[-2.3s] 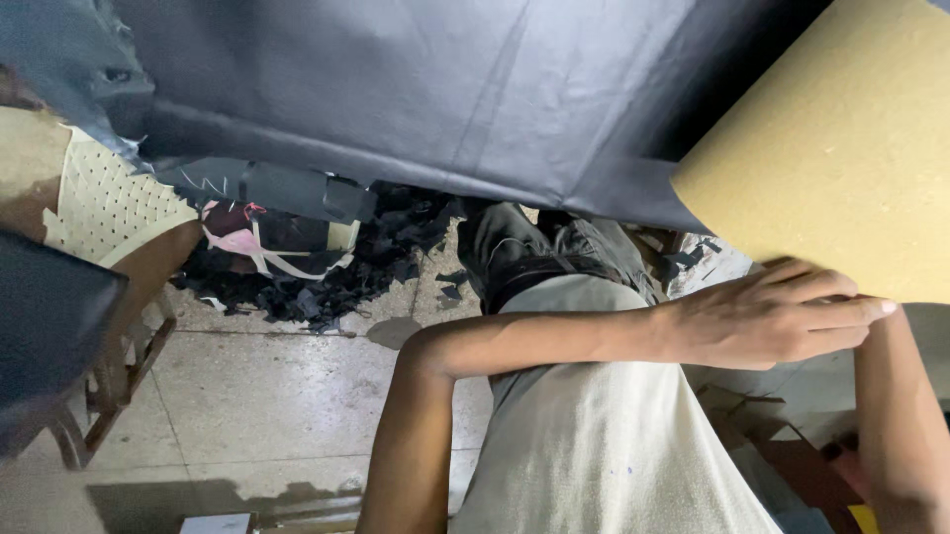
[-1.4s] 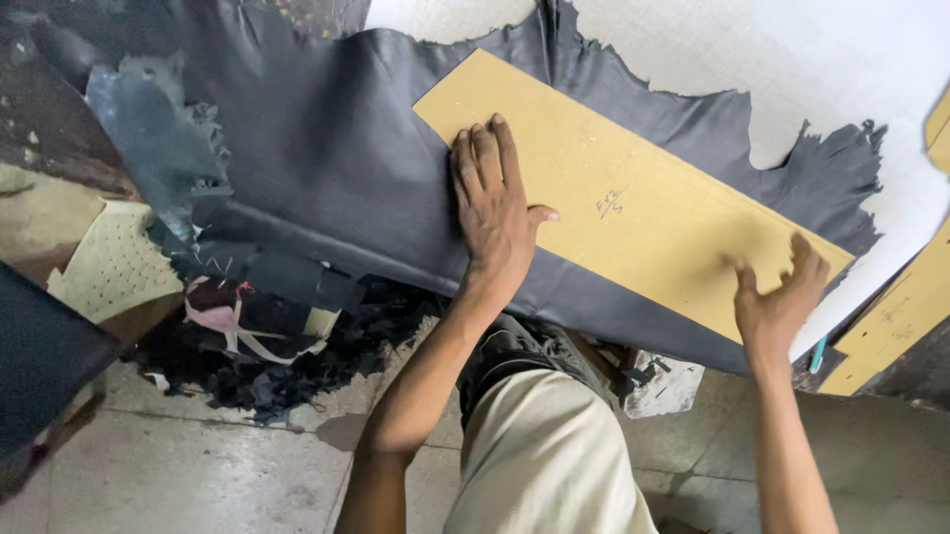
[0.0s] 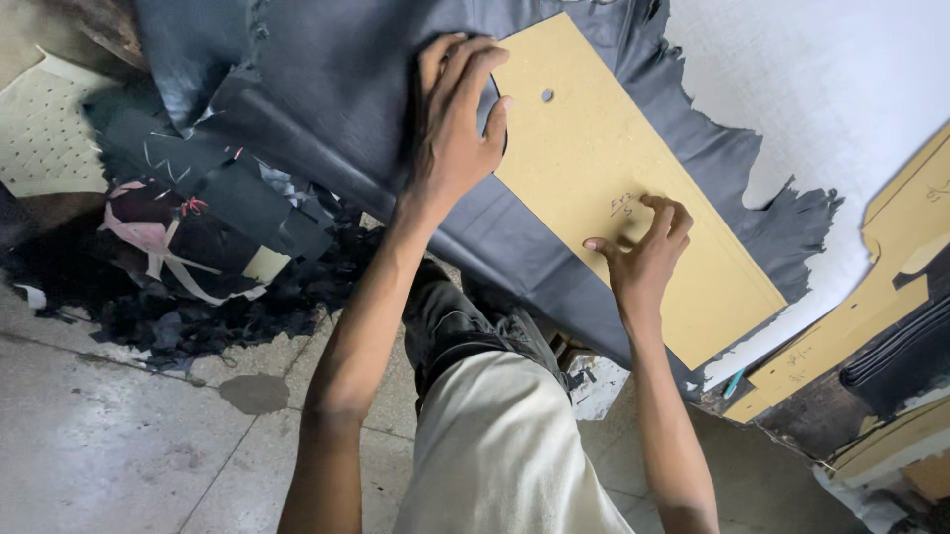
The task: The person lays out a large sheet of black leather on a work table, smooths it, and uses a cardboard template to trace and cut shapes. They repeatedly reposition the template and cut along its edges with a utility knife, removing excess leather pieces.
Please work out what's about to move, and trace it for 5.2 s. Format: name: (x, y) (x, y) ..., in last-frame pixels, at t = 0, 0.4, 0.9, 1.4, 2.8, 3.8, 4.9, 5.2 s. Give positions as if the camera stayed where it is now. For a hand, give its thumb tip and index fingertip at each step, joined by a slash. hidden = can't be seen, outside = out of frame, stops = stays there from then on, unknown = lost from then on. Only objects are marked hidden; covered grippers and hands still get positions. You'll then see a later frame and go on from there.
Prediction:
long tan cardboard template: (631, 200) (686, 229) (613, 203) (642, 225) (636, 279) (578, 194) (640, 239) (629, 231)
teal utility knife: (733, 384) (733, 384) (733, 384) (733, 384) (733, 384) (721, 383) (625, 41) (600, 24)
left hand: (502, 104)/(499, 58) (704, 292)/(716, 262) unknown
right hand: (584, 241)/(648, 200) (618, 253)/(676, 215) (583, 257)/(642, 185) (573, 247)/(630, 175) (633, 522)/(664, 527) (704, 378)/(714, 383) (537, 87)/(513, 54) (540, 94)/(506, 57)

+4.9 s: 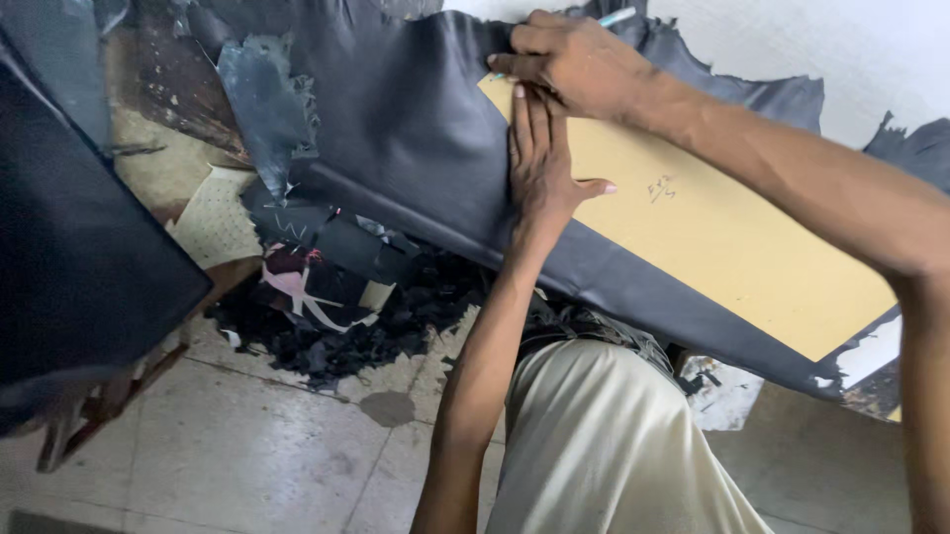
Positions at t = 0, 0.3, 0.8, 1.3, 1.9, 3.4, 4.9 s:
teal utility knife: (601, 22) (570, 15) (571, 33) (572, 50) (747, 163) hidden (925, 400)
left hand: (613, 188)/(548, 88) (626, 199)/(572, 109) (625, 205)/(569, 105) (621, 203)/(562, 98) (597, 203)/(529, 93) (745, 341)/(811, 289) (760, 348)/(845, 290)
right hand: (533, 91)/(501, 68) (539, 96)/(498, 73) (644, 53)/(623, 37) (585, 70)/(578, 42) (685, 170)/(687, 119) unknown

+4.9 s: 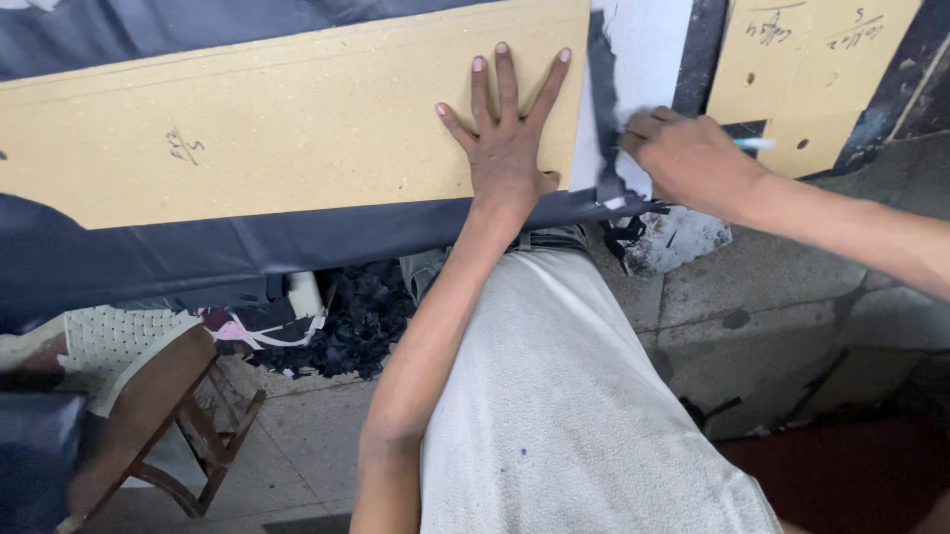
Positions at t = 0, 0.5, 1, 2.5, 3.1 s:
teal utility knife: (735, 144) hidden hidden (615, 160) (632, 184)
ragged black leather offcut: (223, 22) outside outside hidden hidden
left hand: (554, 184)/(561, 65) (542, 159)/(537, 56) (170, 165)/(30, 144) (594, 207)/(608, 158) (598, 213)/(617, 162)

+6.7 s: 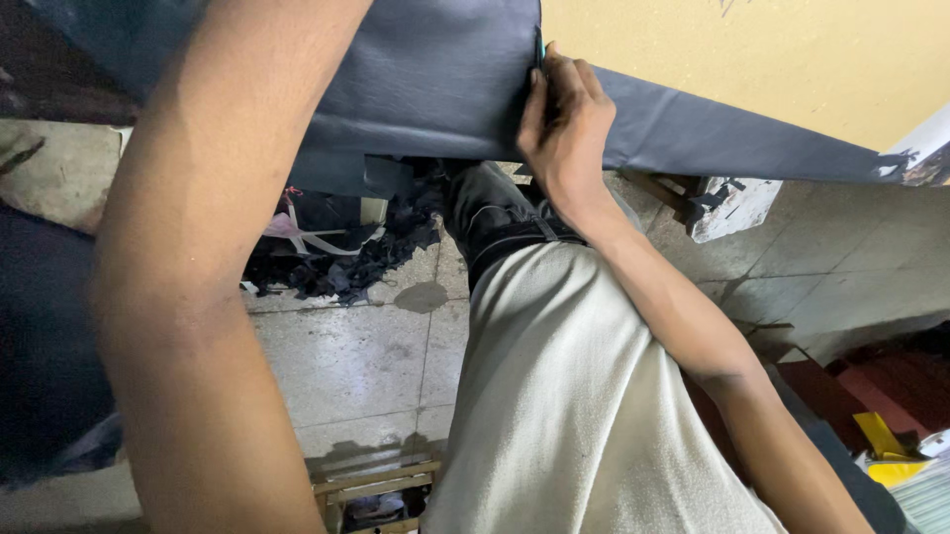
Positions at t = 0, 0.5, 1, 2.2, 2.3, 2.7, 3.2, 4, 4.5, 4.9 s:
long tan cardboard template: (757, 52) (757, 52) (757, 52) (830, 10) (815, 7) (802, 18) hidden hidden hidden hidden
large black leather sheet: (460, 96) (460, 96) (460, 96) (460, 96) (460, 96) (460, 96) (460, 96) (546, 93) outside outside
teal utility knife: (542, 56) (622, 89) (689, 117) outside outside outside outside outside outside outside
right hand: (544, 73)/(543, 60) (542, 121)/(534, 84) (650, 130)/(640, 75) (943, 50)/outside (928, 48)/outside outside outside (934, 132)/(932, 140) outside outside

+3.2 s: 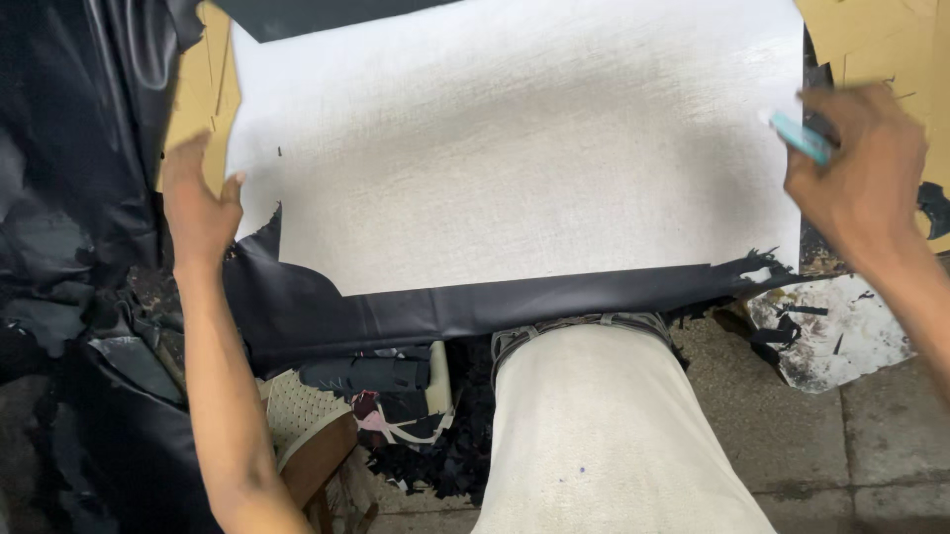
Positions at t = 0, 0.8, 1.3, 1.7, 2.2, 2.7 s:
large black leather sheet: (475, 309) (459, 303) (452, 209) (447, 222) (446, 251) (472, 251)
teal utility knife: (799, 136) (819, 226) (823, 97) (807, 185) (789, 261) (784, 254)
left hand: (241, 189)/(208, 150) (194, 290)/(199, 291) unknown
right hand: (798, 148)/(805, 114) (781, 230)/(791, 236) (800, 104)/(812, 98) (763, 165)/(825, 173) (751, 264)/(763, 268) (744, 245)/(747, 244)

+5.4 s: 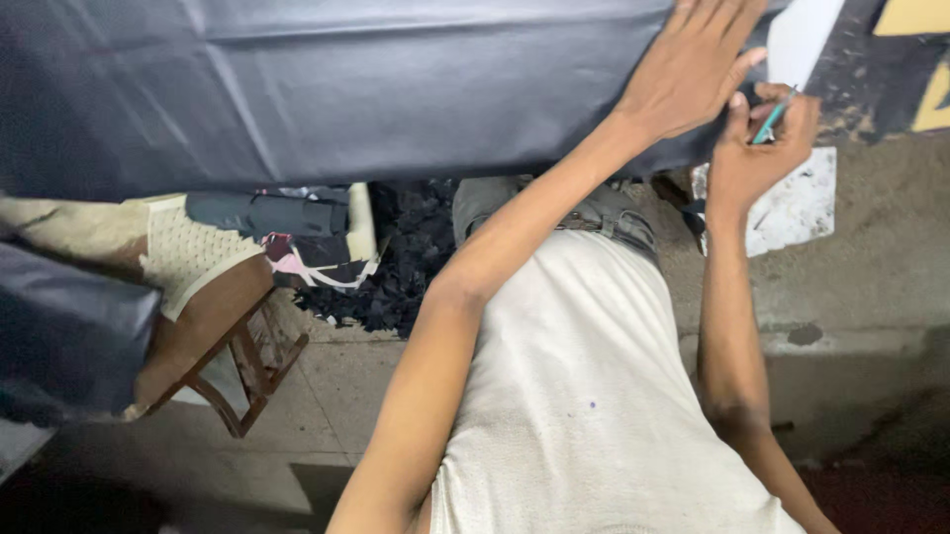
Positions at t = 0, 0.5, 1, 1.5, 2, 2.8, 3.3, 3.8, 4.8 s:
large black leather sheet: (371, 82) (394, 80) (332, 96) (402, 74) (403, 131) (351, 58) stops
teal utility knife: (770, 122) (800, 75) (785, 135) (595, 181) (596, 217) (671, 202) outside hidden hidden
right hand: (731, 92)/(754, 92) (739, 96)/(775, 83) (765, 94)/(771, 111) (634, 130)/(605, 134) (590, 169)/(598, 191) (671, 169)/(655, 168) outside outside unknown

